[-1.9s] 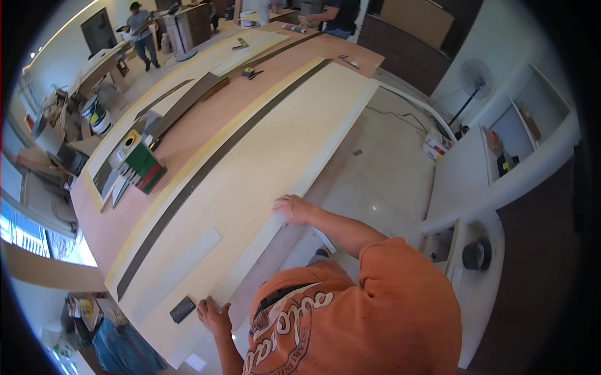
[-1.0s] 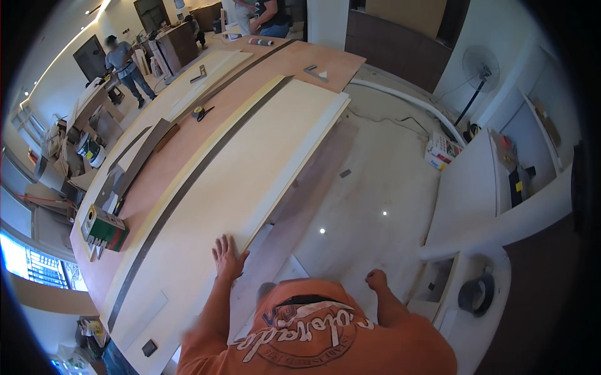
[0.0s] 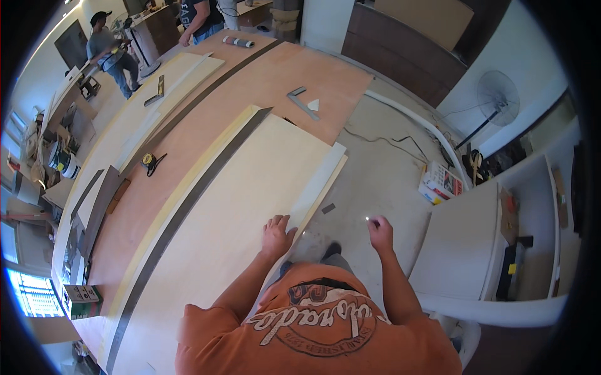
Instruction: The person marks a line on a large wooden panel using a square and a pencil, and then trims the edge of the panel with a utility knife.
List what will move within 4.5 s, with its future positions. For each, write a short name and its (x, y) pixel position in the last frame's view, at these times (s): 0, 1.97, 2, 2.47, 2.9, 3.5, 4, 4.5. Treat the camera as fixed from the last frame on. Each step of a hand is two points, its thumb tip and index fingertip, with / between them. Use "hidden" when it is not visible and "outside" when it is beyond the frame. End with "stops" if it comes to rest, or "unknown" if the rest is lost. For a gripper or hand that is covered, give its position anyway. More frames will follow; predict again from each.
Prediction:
metal try square: (299, 102) (318, 110) (321, 109) (335, 147) (323, 157) (337, 169) (343, 151) (340, 161)
long white laminate strip: (285, 230) (277, 247) (277, 249) (296, 217) (304, 213) (289, 236) stops
black and yellow utility knife: (289, 121) (349, 124) (351, 124) (370, 130) hidden hidden hidden (355, 149)
left hand: (295, 229)/(288, 216) (299, 221)/(288, 212) (298, 221)/(288, 212) (316, 172)/(308, 157) (324, 174)/(322, 173) (335, 194)/(332, 190) (350, 176)/(340, 164) (326, 178)/(315, 178)
right hand: (369, 219)/(373, 219) (327, 123)/(328, 122) (331, 123)/(332, 122) (344, 140)/(341, 144) (338, 139)/(335, 141) (332, 165)/(333, 164) (333, 163)/(329, 163) (330, 153)/(329, 158)

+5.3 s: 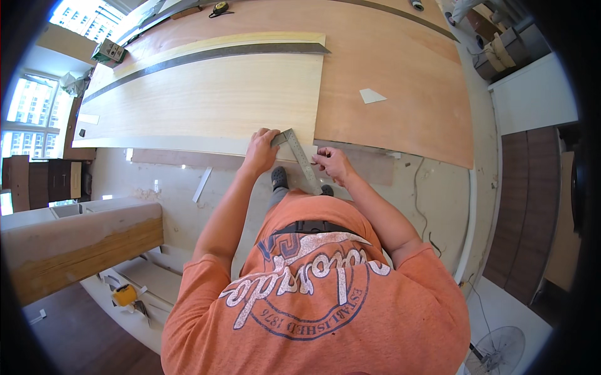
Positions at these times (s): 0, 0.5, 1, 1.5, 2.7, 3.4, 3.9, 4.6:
left hand: (277, 145)/(278, 130) (281, 141)/(279, 127) (302, 125)/(299, 111) (290, 159)/(291, 135) (300, 162)/(292, 139) (303, 162)/(291, 141) unknown
right hand: (312, 154)/(313, 153) (311, 155)/(312, 156) (317, 159)/(321, 158) (316, 172)/(320, 166) (314, 158)/(313, 159) (312, 155)/(313, 156) (313, 167)/(314, 163) (311, 170)/(314, 169)

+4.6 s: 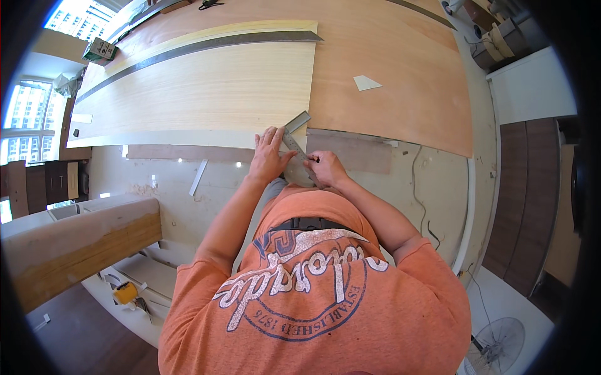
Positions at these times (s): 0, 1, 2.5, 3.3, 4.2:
black and yellow utility knife: (313, 158) (317, 161) (314, 145) (310, 146) (324, 164)
right hand: (305, 160)/(308, 158) (306, 162)/(312, 163) (304, 145)/(300, 135) (302, 144)/(299, 138) (320, 166)/(317, 161)

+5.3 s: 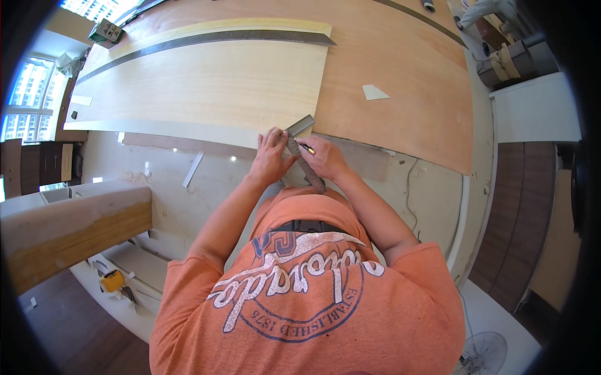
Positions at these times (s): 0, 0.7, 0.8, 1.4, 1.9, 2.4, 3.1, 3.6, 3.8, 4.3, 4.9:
metal try square: (296, 150) (297, 150) (296, 149) (329, 123) (322, 128) (265, 121) (263, 113) stops
long white laminate strip: (190, 130) (190, 130) (190, 130) (187, 131) (181, 125) (170, 123) (169, 123) (161, 115) stops
black and yellow utility knife: (308, 149) (330, 169) (328, 164) (346, 148) (342, 153) (292, 138) (295, 144) (300, 142) (300, 142) (300, 141) (302, 152)
left hand: (296, 156)/(285, 130) (296, 155)/(285, 130) (295, 155)/(284, 130) (266, 150)/(272, 128) (256, 142)/(263, 122) (263, 135)/(255, 118) (269, 126)/(259, 119) (280, 141)/(273, 118) (280, 142)/(274, 118) (280, 142)/(272, 118) (285, 156)/(283, 144)
right hand: (302, 147)/(299, 140) (323, 167)/(324, 162) (319, 166)/(322, 164) (334, 153)/(335, 152) (330, 157)/(334, 158) (279, 145)/(287, 144) (290, 151)/(290, 140) (291, 146)/(295, 142) (291, 145)/(295, 142) (292, 144)/(295, 141) (293, 157)/(294, 154)

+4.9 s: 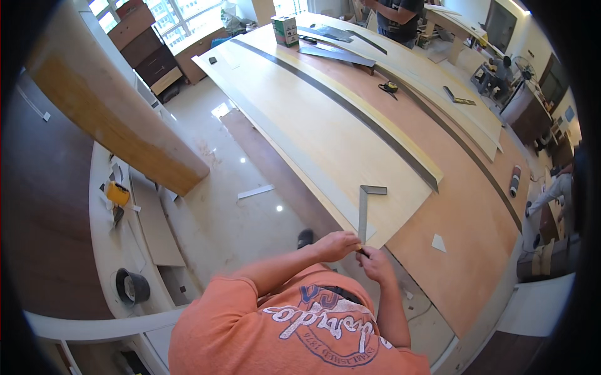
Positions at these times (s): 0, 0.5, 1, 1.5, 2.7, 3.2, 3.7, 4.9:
black and yellow utility knife: (362, 251) (324, 237) (277, 217) (285, 208) (310, 129) stops
left hand: (356, 246)/(361, 237) (314, 235)/(314, 232) (266, 218)/(268, 218) (271, 208)/(272, 208) (229, 209)/(225, 212) (213, 186)/(213, 191) (214, 178)/(213, 181) (285, 118)/(281, 107)
right hand: (359, 251)/(360, 249) (335, 234)/(341, 237) (282, 207)/(291, 212) (308, 188)/(311, 193) (333, 153)/(350, 150) (337, 145)/(354, 148) (332, 145)/(349, 147) (343, 144)/(363, 146)

